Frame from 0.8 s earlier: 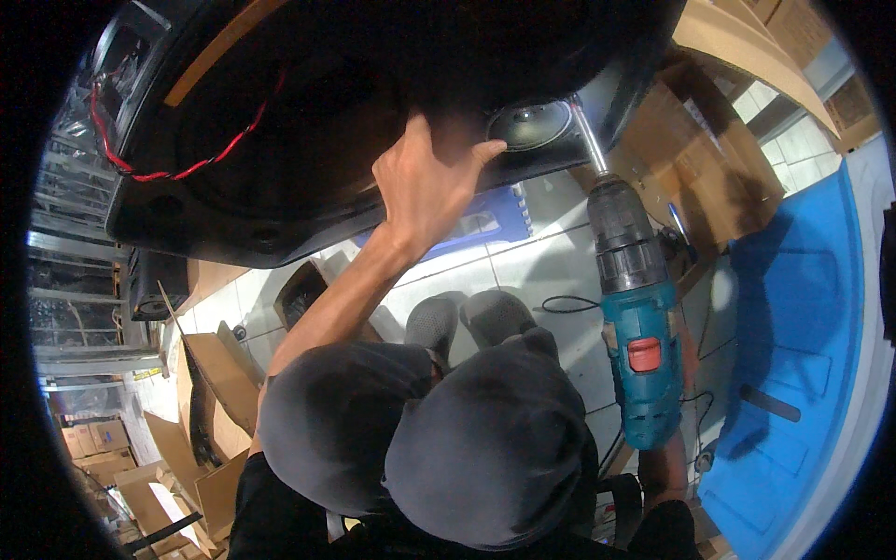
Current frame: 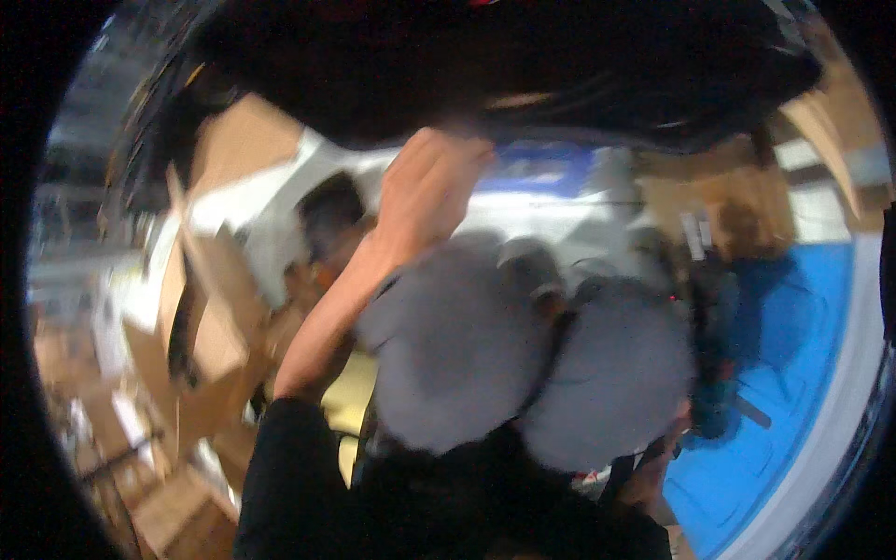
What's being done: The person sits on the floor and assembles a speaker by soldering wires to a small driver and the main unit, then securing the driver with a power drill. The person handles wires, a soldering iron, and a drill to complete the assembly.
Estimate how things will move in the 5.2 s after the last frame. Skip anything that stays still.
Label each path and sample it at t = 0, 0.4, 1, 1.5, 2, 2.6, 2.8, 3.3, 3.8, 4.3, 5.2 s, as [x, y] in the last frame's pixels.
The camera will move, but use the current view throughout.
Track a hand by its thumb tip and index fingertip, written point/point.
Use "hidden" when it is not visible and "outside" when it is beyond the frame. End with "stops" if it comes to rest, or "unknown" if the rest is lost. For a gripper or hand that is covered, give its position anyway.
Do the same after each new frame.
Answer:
teal cordless drill: [711, 343] [706, 343] [697, 344] [703, 353] [709, 354] [696, 349] [695, 356] [686, 357] [664, 353] [662, 352] [640, 313]
small dark screws: hidden hidden hidden hidden hidden [497, 191] [552, 190] [586, 189] [604, 192] [608, 190] [649, 104]
left hand: [482, 160]/[480, 141] [347, 283]/[344, 277] [374, 279]/[370, 270] [367, 274]/[363, 267] [352, 262]/[354, 261] [492, 187]/[493, 199] [551, 180]/[543, 195] [592, 181]/[594, 192] [601, 172]/[604, 194] [608, 174]/[611, 198] [633, 102]/[651, 118]
right hand: [642, 377]/[646, 359] [650, 347]/[653, 333] [663, 356]/[665, 342] [678, 365]/[692, 345] [686, 362]/[715, 353] [662, 374]/[685, 350] [661, 376]/[684, 354] [660, 378]/[687, 357] [654, 373]/[674, 354] [652, 373]/[666, 354] [622, 330]/[668, 299]

